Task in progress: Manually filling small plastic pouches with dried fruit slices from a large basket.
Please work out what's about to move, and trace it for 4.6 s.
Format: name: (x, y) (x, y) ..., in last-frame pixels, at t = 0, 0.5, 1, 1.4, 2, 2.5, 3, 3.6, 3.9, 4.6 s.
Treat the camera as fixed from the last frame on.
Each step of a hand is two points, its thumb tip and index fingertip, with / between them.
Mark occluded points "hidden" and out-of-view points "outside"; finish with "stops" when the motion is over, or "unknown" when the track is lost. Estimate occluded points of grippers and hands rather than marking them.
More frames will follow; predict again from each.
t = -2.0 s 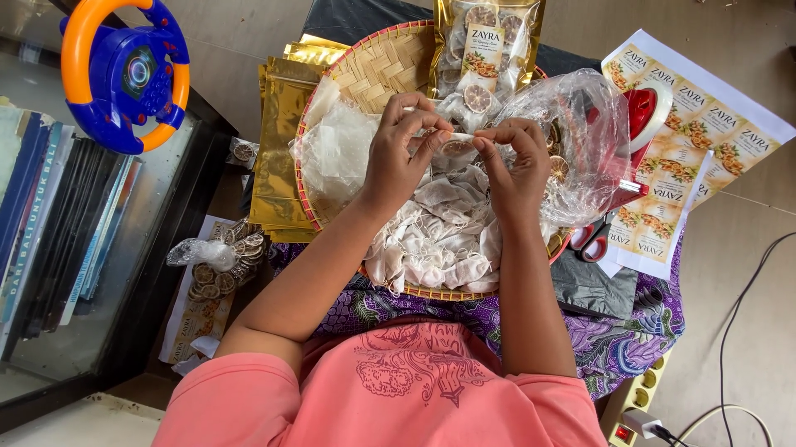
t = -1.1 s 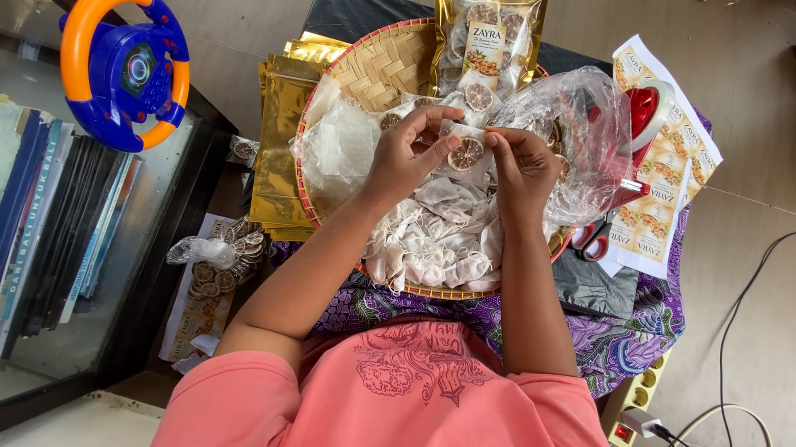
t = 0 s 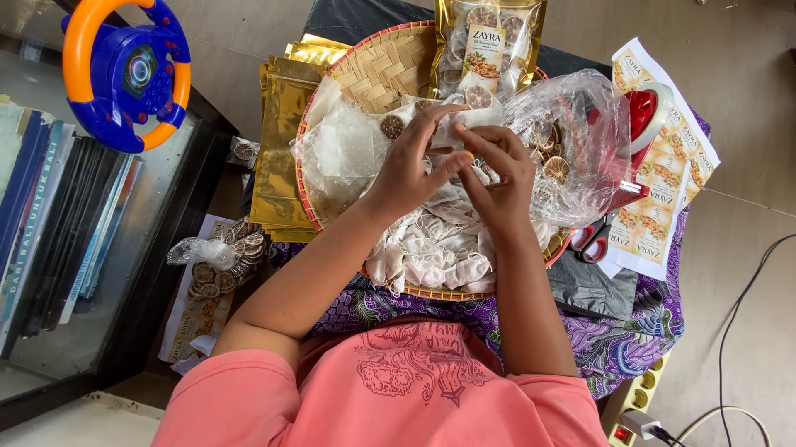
left hand: (468, 156)/(458, 108) (444, 129)/(453, 120) (443, 130)/(454, 135) (464, 143)/(457, 135) (464, 149)/(462, 131) (463, 143)/(462, 129) (465, 143)/(462, 131) (464, 142)/(461, 130) (463, 143)/(461, 130) (458, 147)/(455, 134)
right hand: (453, 153)/(459, 129) (487, 147)/(497, 136) (478, 141)/(482, 142) (508, 132)/(517, 116) (667, 178)/(669, 177) (667, 177)/(647, 182) (657, 194)/(639, 200) (637, 196)/(628, 204) (632, 198)/(628, 205) (618, 185)/(620, 182)

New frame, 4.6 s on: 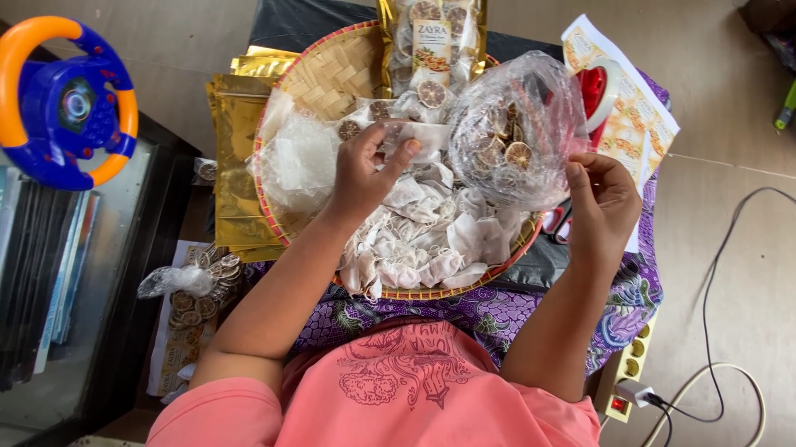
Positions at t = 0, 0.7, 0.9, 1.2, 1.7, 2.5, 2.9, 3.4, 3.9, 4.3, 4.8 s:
left hand: (412, 146)/(408, 133) (407, 144)/(407, 126) (407, 145)/(408, 125) (407, 146)/(408, 125) (405, 144)/(409, 126) (401, 141)/(403, 122) (403, 143)/(408, 126) (400, 139)/(401, 128) (396, 136)/(404, 135) (394, 134)/(395, 134) (390, 130)/(383, 145)
right hand: (571, 165)/(574, 162) (416, 148)/(458, 101) (416, 147)/(454, 102) (417, 146)/(453, 104) (417, 153)/(449, 106) (409, 145)/(450, 98) (412, 145)/(448, 100) (405, 146)/(425, 138) (412, 149)/(432, 146) (427, 144)/(434, 146) (421, 151)/(432, 150)

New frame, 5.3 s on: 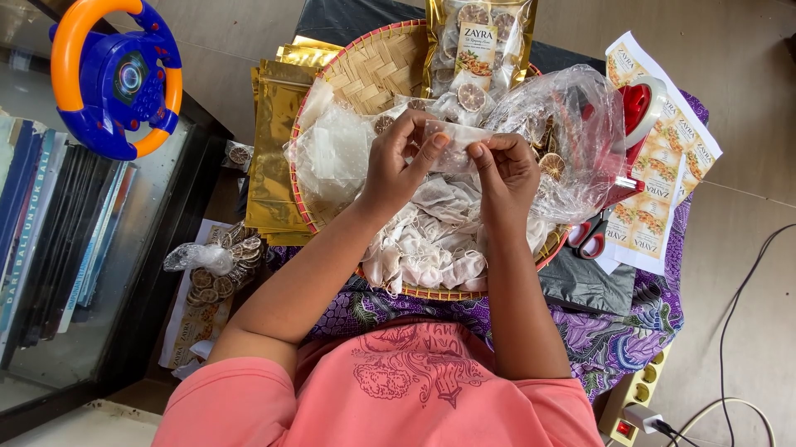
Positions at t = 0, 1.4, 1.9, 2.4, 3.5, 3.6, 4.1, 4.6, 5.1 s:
small clear pouch with tea bag and dried citrus slice: (455, 145) (451, 128) (453, 138) (395, 81) (403, 75) (404, 76) (404, 79) (406, 65) (420, 68)
left hand: (442, 135)/(440, 132) (447, 147)/(436, 114) (450, 142)/(447, 126) (390, 87)/(380, 58) (392, 74)/(388, 29) (391, 75)/(385, 34) (387, 69)/(385, 40) (391, 60)/(387, 26) (407, 63)/(401, 36)
right hand: (472, 148)/(482, 151) (436, 159)/(453, 124) (472, 146)/(479, 139) (530, 138)/(533, 123) (459, 146)/(452, 134) (450, 154)/(444, 141) (445, 165)/(438, 146) (445, 178)/(421, 169) (441, 173)/(424, 154)

